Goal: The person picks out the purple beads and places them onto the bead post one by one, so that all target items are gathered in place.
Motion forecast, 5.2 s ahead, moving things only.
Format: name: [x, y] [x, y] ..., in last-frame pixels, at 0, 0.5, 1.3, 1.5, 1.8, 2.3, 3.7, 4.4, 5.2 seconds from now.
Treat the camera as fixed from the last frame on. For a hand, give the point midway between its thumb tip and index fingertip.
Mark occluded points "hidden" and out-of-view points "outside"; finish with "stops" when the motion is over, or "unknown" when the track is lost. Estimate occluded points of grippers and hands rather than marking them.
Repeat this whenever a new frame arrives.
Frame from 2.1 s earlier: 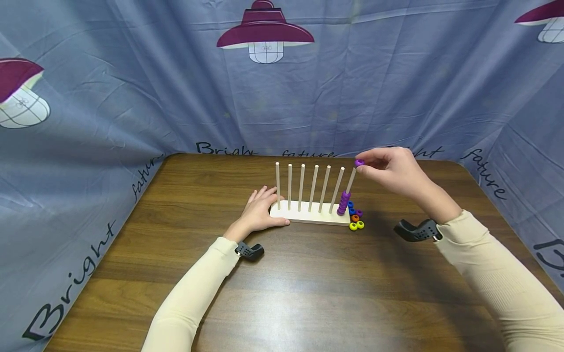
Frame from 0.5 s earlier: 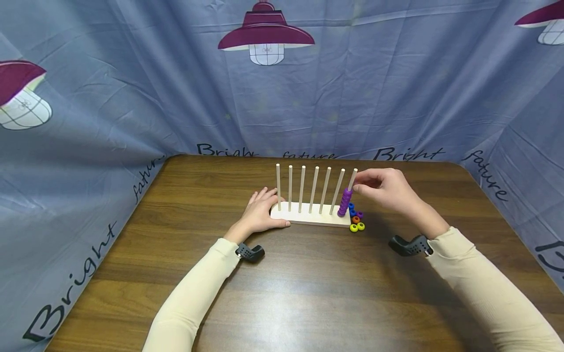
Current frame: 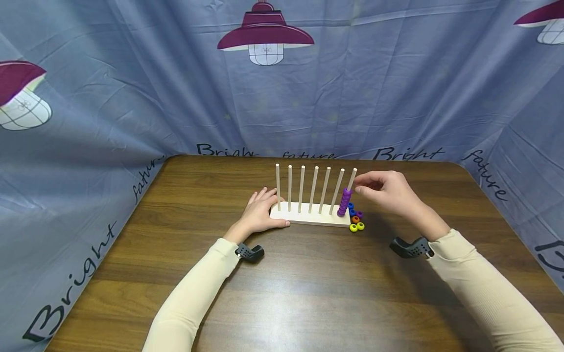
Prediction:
right hand: [362, 186] [363, 186] [366, 187] [367, 187] [368, 191] [365, 203] [366, 212] stops

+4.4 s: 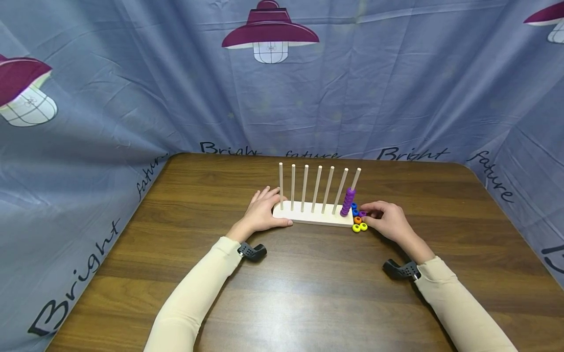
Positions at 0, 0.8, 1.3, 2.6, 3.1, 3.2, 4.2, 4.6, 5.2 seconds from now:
purple bead: [363, 214] [362, 214] [362, 214] [363, 214] [364, 213] [365, 211] [365, 193] [366, 181] [364, 174]
right hand: [369, 214] [369, 215] [368, 215] [369, 216] [369, 215] [370, 214] [370, 195] [370, 184] [367, 176]

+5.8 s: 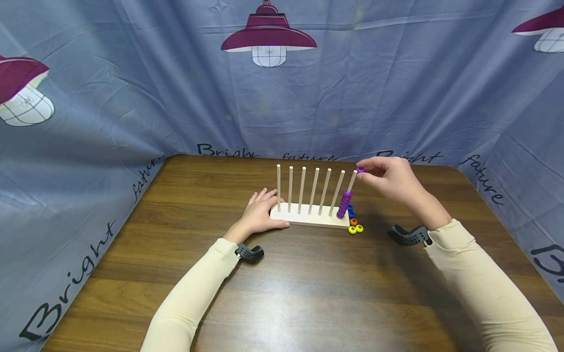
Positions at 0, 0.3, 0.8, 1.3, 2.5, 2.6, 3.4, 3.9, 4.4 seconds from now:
purple bead: [360, 170] [360, 167] [359, 163] [355, 165] [355, 168] [355, 169] [354, 174] [354, 174] [349, 189]

